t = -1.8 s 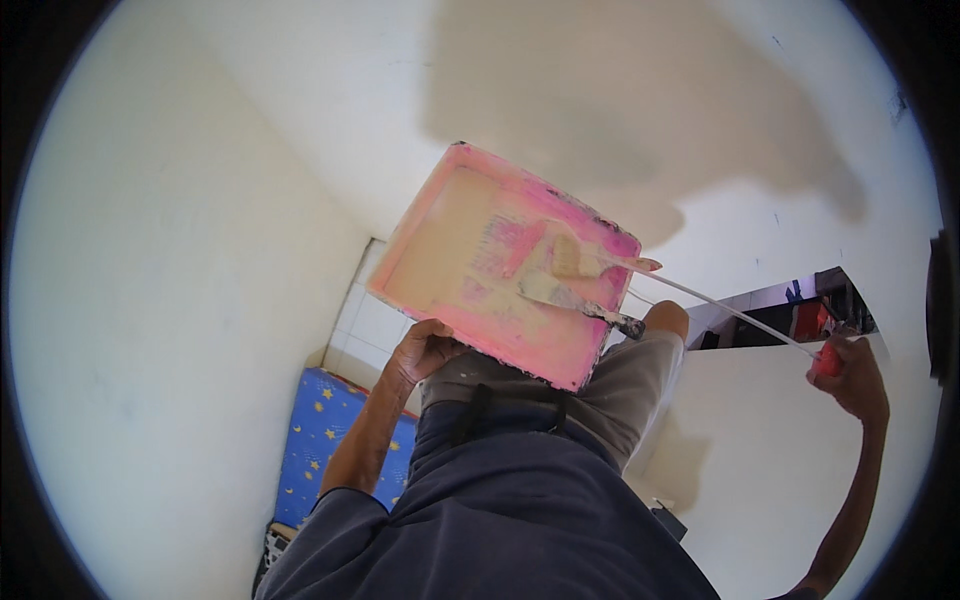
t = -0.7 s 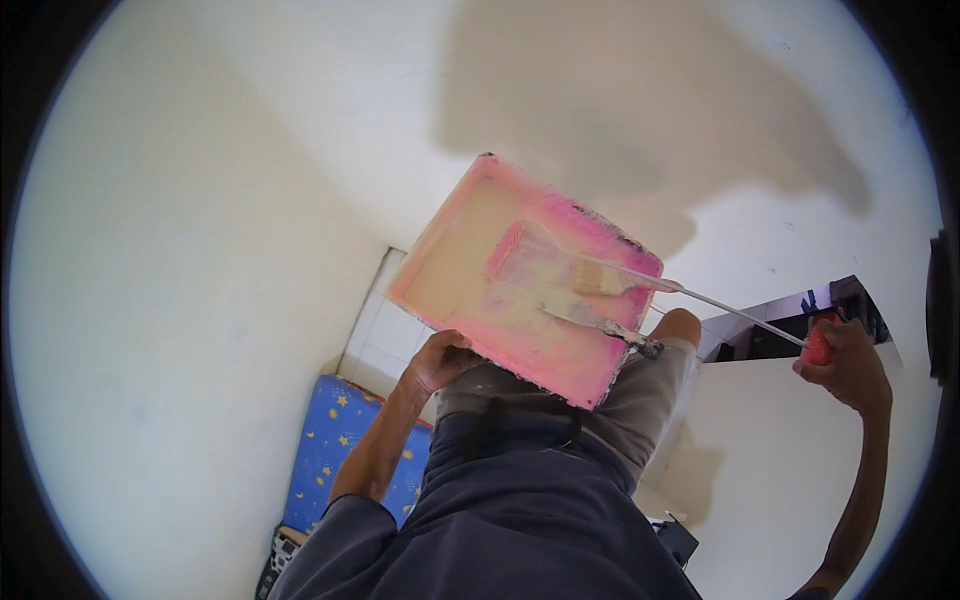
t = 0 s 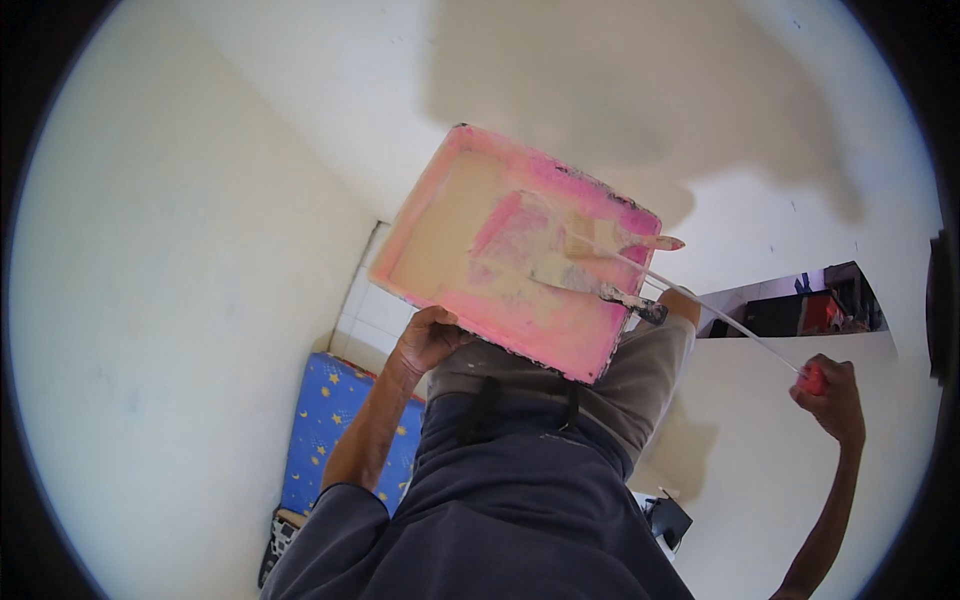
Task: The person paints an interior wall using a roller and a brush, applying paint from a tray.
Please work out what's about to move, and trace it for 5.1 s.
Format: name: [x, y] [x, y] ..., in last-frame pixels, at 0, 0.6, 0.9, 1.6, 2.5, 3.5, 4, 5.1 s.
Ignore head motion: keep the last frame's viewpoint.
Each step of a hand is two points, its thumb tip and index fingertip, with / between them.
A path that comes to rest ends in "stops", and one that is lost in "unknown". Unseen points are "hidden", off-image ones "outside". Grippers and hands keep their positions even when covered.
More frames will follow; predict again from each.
pink paint tray: [514, 252] [514, 251] [510, 249] [527, 253] [501, 246] [508, 249] [510, 250] [490, 245]
long paint roller with red handle: [667, 283] [684, 318] [655, 298] [756, 289] [832, 263] [797, 274] [817, 282] [893, 259]
left hand: [447, 315]/[467, 297] [449, 314]/[466, 296] [445, 314]/[465, 297] [441, 322]/[458, 292] [420, 317]/[435, 286] [423, 319]/[439, 289] [429, 321]/[443, 290] [401, 313]/[412, 302]
right hand: [798, 395]/[812, 381] [809, 414]/[818, 404] [771, 387]/[784, 376] [726, 451]/[735, 451] [764, 347]/[767, 355] [736, 359]/[743, 368] [754, 362]/[755, 369] [833, 330]/[835, 340]

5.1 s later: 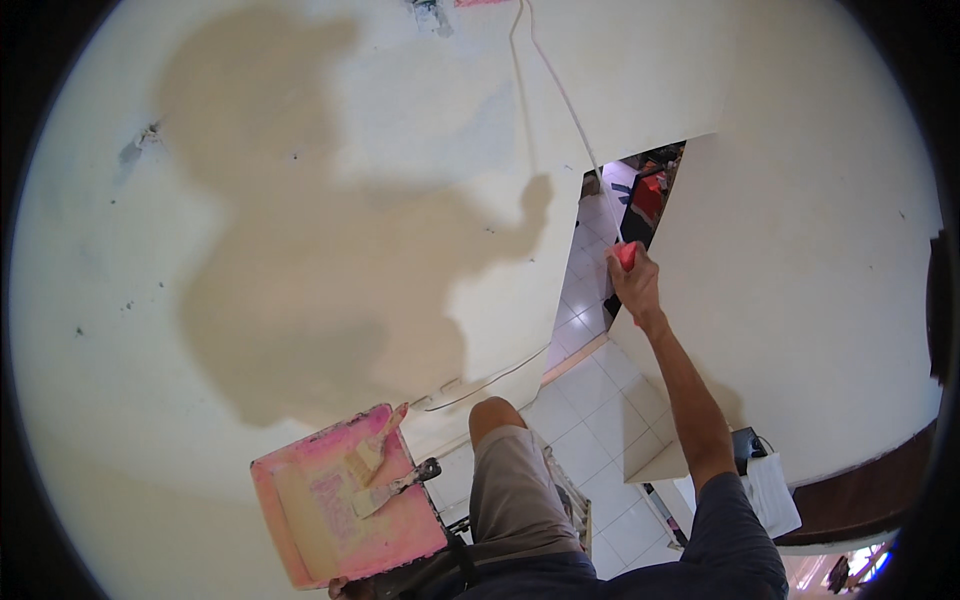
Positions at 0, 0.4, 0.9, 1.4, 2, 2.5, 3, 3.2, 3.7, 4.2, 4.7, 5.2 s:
long paint roller with red handle: [582, 135] [566, 145] [555, 249] [582, 255] [532, 293] [516, 194] [466, 176] [464, 147] [456, 127] [469, 189] [441, 224] [431, 233]
left hand: [341, 580]/[343, 567] [352, 579]/[349, 570] [342, 578]/[339, 552] [343, 579]/[338, 554] [341, 578]/[336, 553] [349, 580]/[342, 554] [349, 582]/[350, 569] [350, 574]/[353, 568] [352, 572]/[352, 572] [350, 574]/[347, 548] stops
right hand: [609, 258]/[625, 257] [599, 269]/[614, 271] [587, 361]/[602, 358] [605, 355]/[616, 358] [565, 397]/[578, 395] [545, 333]/[563, 326] [505, 317]/[523, 309] [501, 291]/[521, 285] [496, 276]/[521, 273] [514, 334]/[536, 328] [496, 363]/[514, 355] [480, 377]/[502, 366]

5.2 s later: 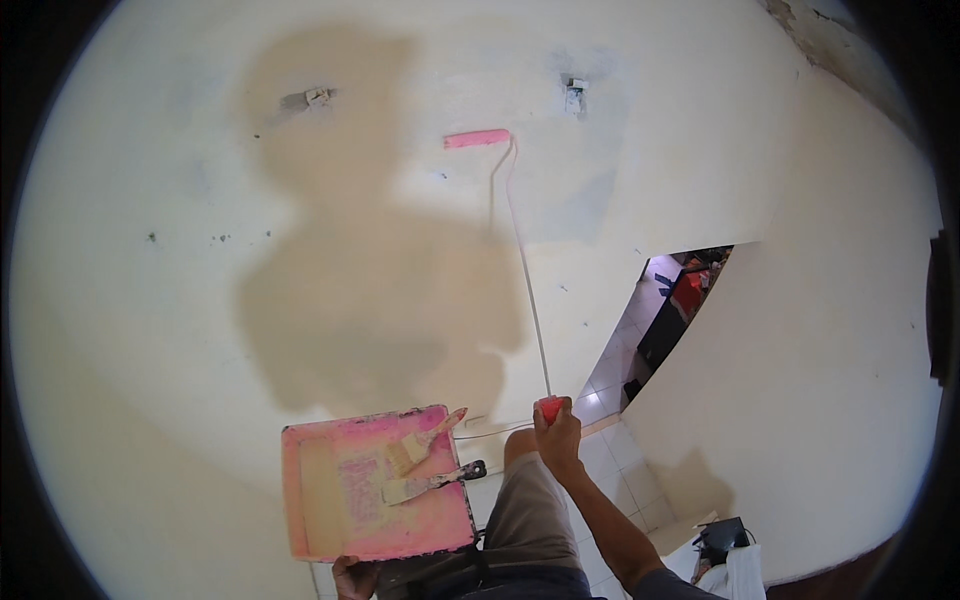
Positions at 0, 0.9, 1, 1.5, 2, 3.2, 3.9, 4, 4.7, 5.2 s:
pink paint tray: [378, 486] [378, 480] [372, 481] [350, 508] [375, 487] [363, 481] stops
long paint roller with red handle: [526, 274] [504, 186] [485, 217] [421, 345] [454, 420] [444, 435] [436, 424] [441, 416] [437, 406] [438, 421]
left hand: [350, 559]/[355, 540] [348, 555]/[353, 530] [345, 556]/[349, 532] [347, 589]/[339, 574] [345, 557]/[347, 551] [354, 547]/[361, 534] stops
right hand: [536, 403]/[555, 399] [518, 340]/[540, 336] [516, 360]/[535, 355] [524, 413]/[531, 405] [568, 440]/[576, 427] [545, 400]/[552, 384] [542, 387]/[555, 364] [546, 376]/[557, 353] [545, 363]/[555, 337] [537, 397]/[552, 369]

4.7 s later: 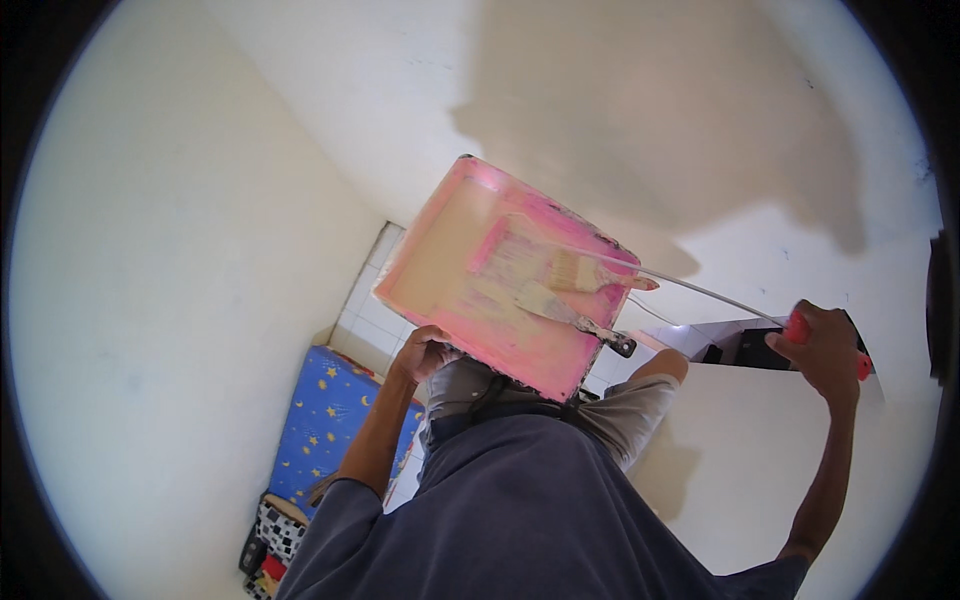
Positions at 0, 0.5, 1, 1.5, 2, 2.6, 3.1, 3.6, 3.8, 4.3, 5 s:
pink paint tray: [507, 277] [510, 278] [507, 276] [513, 279] [504, 264] [512, 248] [516, 251] [511, 251] stops
long paint roller with red handle: [657, 274] [644, 288] [666, 308] [675, 356] [823, 352] [902, 275] [898, 282] [865, 279] [844, 287] [885, 293] [911, 283]
left hand: [444, 334]/[461, 322] [446, 332]/[462, 320] [443, 332]/[460, 320] [439, 334]/[450, 319] [427, 316]/[430, 315] [426, 318]/[430, 316] [432, 328]/[432, 322] [436, 311]/[437, 308] stops
right hand: [781, 343]/[802, 330] [745, 358]/[772, 348] [767, 387]/[793, 377] [718, 449]/[738, 445] [736, 451]/[737, 457] [829, 350]/[827, 363] [826, 344]/[825, 357] [792, 348]/[793, 360] [773, 364]/[772, 374] [816, 357]/[814, 368] [846, 355]/[844, 367]

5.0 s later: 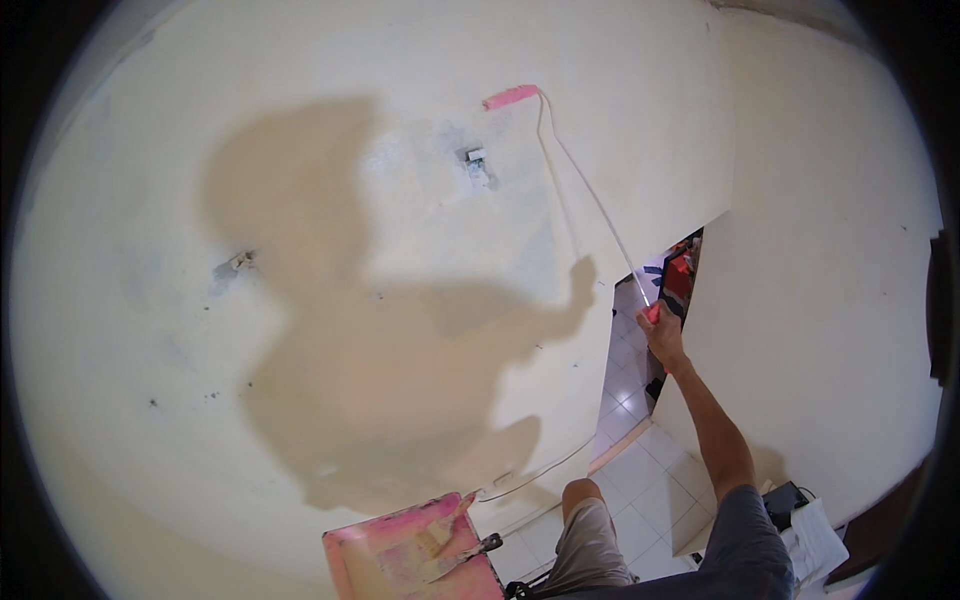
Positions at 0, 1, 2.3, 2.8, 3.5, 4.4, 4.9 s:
long paint roller with red handle: [600, 206] [564, 236] [515, 255] [515, 314] [525, 309] [555, 295] [560, 296]
right hand: [639, 316]/[651, 318] [611, 345]/[625, 345] [552, 376]/[568, 376] [554, 421]/[570, 420] [565, 421]/[580, 420] [592, 405]/[604, 405] [593, 405]/[606, 406]

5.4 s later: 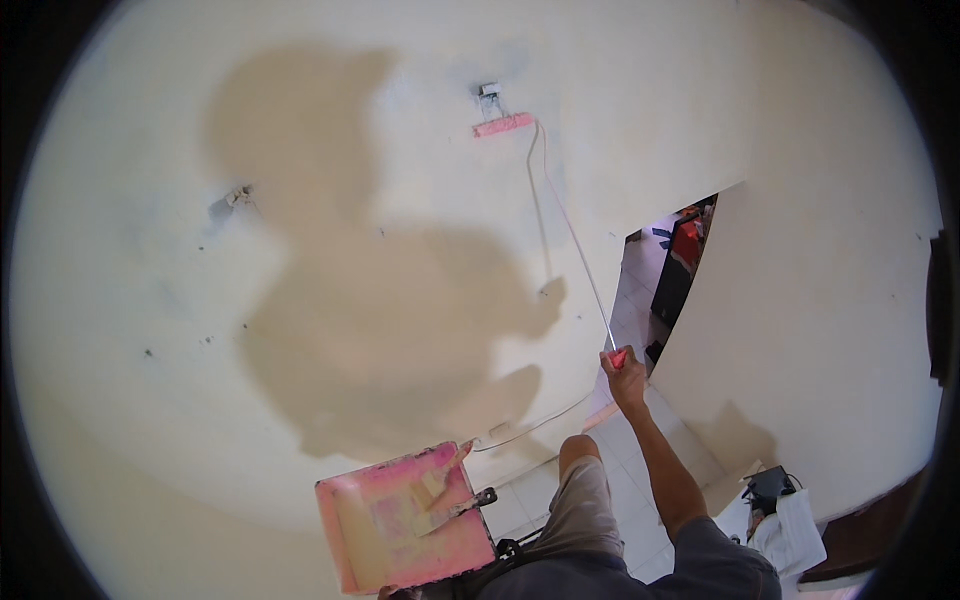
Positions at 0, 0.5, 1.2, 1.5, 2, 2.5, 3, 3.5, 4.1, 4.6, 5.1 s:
pink paint tray: [403, 519] [407, 517] [401, 517] [406, 516] [408, 515] [407, 502] [407, 504] [409, 517] [400, 535] stops
long paint roller with red handle: [578, 243] [589, 299] [588, 192] [593, 182] [585, 164] [569, 145] [528, 112] [436, 210] [337, 332] [392, 350] [435, 402]
left hand: [393, 587]/[392, 584] [391, 587]/[393, 581] [398, 585]/[398, 578] [393, 586]/[395, 582] [395, 584]/[397, 579] [397, 579]/[399, 577] [404, 580]/[405, 577] [407, 584]/[408, 568] [409, 599]/[408, 582] stops
right hand: [605, 357]/[617, 359] [616, 404]/[626, 406] [614, 309]/[627, 313] [624, 298]/[637, 302] [628, 286]/[642, 287] [608, 276]/[624, 280] [562, 275]/[567, 264] [505, 380]/[517, 361] [433, 459]/[441, 441] [489, 470]/[497, 455] [570, 469]/[572, 457]

